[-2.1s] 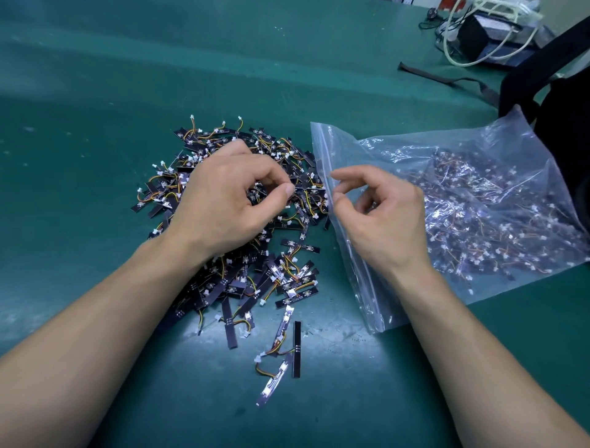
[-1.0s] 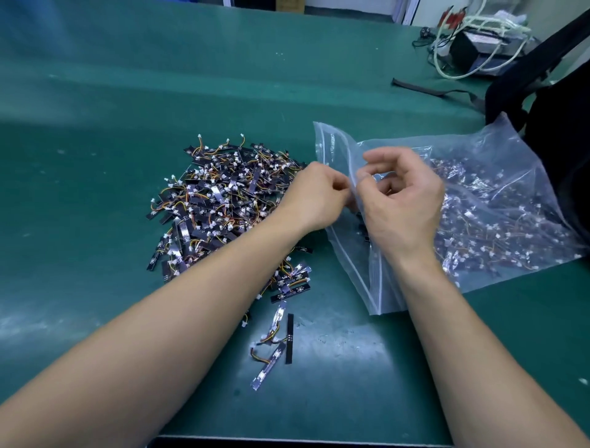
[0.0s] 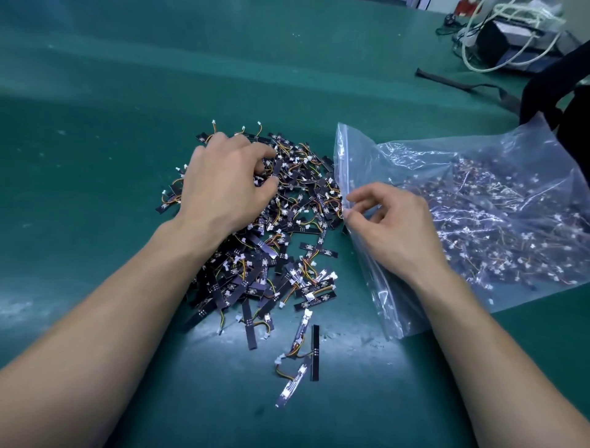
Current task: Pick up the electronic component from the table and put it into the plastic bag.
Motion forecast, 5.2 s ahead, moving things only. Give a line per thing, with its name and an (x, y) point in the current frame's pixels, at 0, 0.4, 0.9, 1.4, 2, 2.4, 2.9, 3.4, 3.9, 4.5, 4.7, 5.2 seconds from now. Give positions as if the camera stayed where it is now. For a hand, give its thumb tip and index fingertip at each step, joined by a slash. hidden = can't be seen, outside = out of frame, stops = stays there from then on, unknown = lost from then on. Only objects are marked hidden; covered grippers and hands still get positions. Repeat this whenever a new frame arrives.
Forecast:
black circuit strip with wires: hidden hidden (343, 207) (334, 198) (330, 192) (327, 197) stops
left hand: (274, 170)/(274, 148) (271, 155)/(271, 155) (293, 166)/(299, 160) (318, 194)/(321, 191) (317, 189)/(314, 180) (315, 191)/(308, 191) (317, 196)/(308, 199) (320, 200)/(310, 199) (318, 195)/(307, 199) (317, 198)/(307, 202) (319, 200)/(308, 201) (315, 197)/(312, 199)
right hand: (347, 206)/(346, 200) (346, 207)/(346, 199) (345, 203)/(347, 196) (342, 196)/(335, 201) (343, 199)/(338, 206) (336, 206)/(334, 204) (339, 202)/(336, 203) (340, 201)/(338, 201) (336, 202)/(337, 205) (338, 203)/(338, 205) (339, 201)/(339, 206) (334, 209)/(333, 203)

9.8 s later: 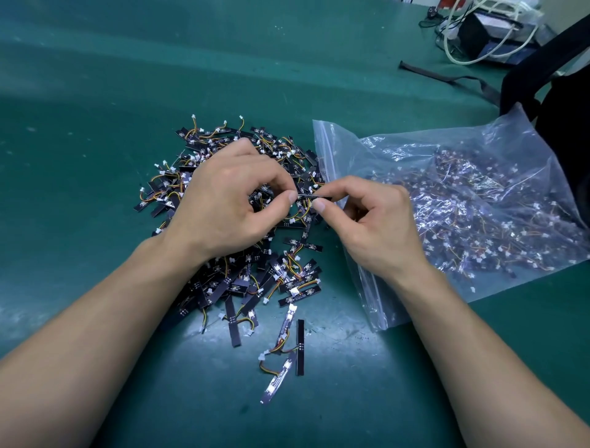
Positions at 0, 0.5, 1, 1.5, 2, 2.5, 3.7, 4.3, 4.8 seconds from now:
clear plastic zip bag: (453, 212) (454, 213) (460, 210) (482, 206) (459, 210) (452, 212) stops
black circuit strip with wires: (309, 195) (304, 186) (310, 178) (374, 183) hidden hidden hidden hidden hidden
left hand: (290, 190)/(288, 194) (289, 184)/(282, 190) (293, 173)/(293, 176) (373, 175)/(368, 174) (293, 170)/(298, 167) (290, 185)/(291, 187) (294, 189)/(297, 190) (293, 187)/(294, 179) (297, 196)/(296, 186)
right hand: (316, 199)/(317, 196) (347, 204)/(342, 185) (380, 180)/(371, 161) (412, 162)/(400, 145) (356, 193)/(345, 186) (318, 213)/(321, 209) (305, 205)/(312, 201) (316, 206)/(317, 208) (317, 206)/(319, 213)

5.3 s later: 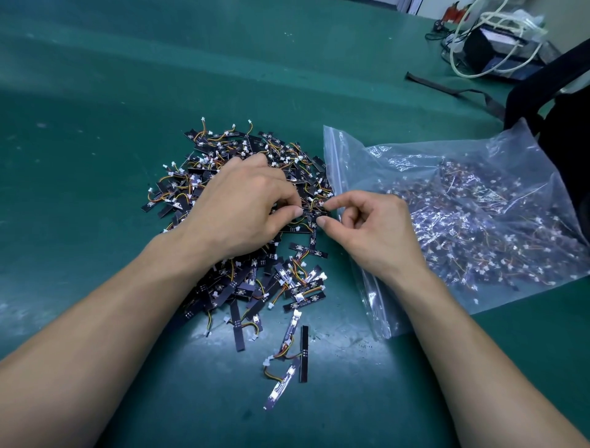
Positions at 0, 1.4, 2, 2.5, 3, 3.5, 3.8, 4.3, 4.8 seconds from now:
black circuit strip with wires: (313, 210) (321, 202) (321, 204) (319, 205) (324, 209) stops
left hand: (306, 205)/(297, 208) (311, 197)/(299, 200) (311, 201)/(299, 202) (312, 202)/(302, 197) (313, 203)/(307, 200) stops
right hand: (317, 217)/(324, 211) (329, 202)/(331, 199) (329, 203)/(333, 204) (328, 204)/(330, 203) (326, 207)/(327, 205) (325, 207)/(329, 204) (326, 206)/(329, 206) (323, 207)/(326, 200) (325, 207)/(328, 201)

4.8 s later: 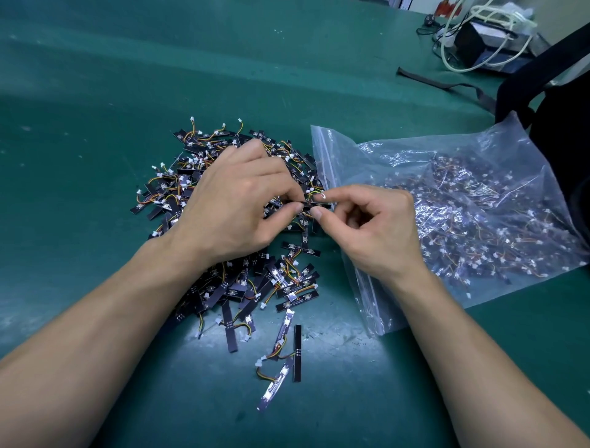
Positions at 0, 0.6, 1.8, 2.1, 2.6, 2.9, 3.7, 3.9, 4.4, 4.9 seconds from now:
clear plastic zip bag: (449, 219) (449, 219) (449, 219) (453, 218) (479, 215) (485, 215) (450, 218) stops
black circuit strip with wires: (315, 205) (315, 204) (310, 191) (306, 192) (347, 196) (379, 190) hidden hidden hidden hidden
black circuit strip with wires: hidden hidden hidden hidden hidden hidden hidden hidden (322, 212) (317, 195)
left hand: (300, 200)/(294, 201) (300, 199)/(293, 203) (294, 190)/(284, 196) (292, 190)/(282, 197) (340, 188)/(325, 195) (375, 184)/(372, 189) (282, 183)/(279, 189) (283, 185)/(280, 191) (282, 185)/(279, 191) (291, 194)/(288, 193)
right hand: (316, 205)/(318, 199) (317, 205)/(318, 199) (326, 198)/(331, 180) (343, 198)/(342, 179) (396, 165)/(394, 145) (402, 167)/(401, 147) (317, 215)/(321, 206) (306, 234)/(317, 216) (327, 207)/(325, 210) (332, 187)/(334, 190)

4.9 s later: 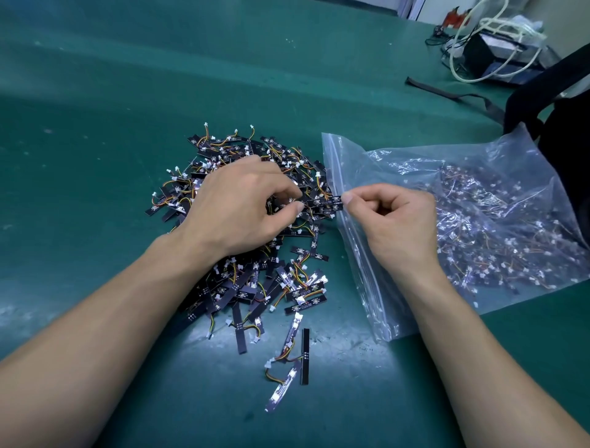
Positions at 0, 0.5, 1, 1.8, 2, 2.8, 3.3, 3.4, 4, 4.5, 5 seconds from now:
left hand: (303, 200)/(299, 199) (302, 194)/(295, 200) (307, 199)/(305, 199) (299, 187)/(292, 196) (300, 184)/(290, 194) (300, 196)/(297, 190) (310, 204)/(303, 205) stops
right hand: (342, 194)/(345, 197) (331, 204)/(329, 206) (325, 211)/(323, 215) (336, 204)/(334, 212) (338, 202)/(337, 210) (344, 198)/(341, 204) (327, 211)/(326, 207) (328, 209)/(326, 209) stops

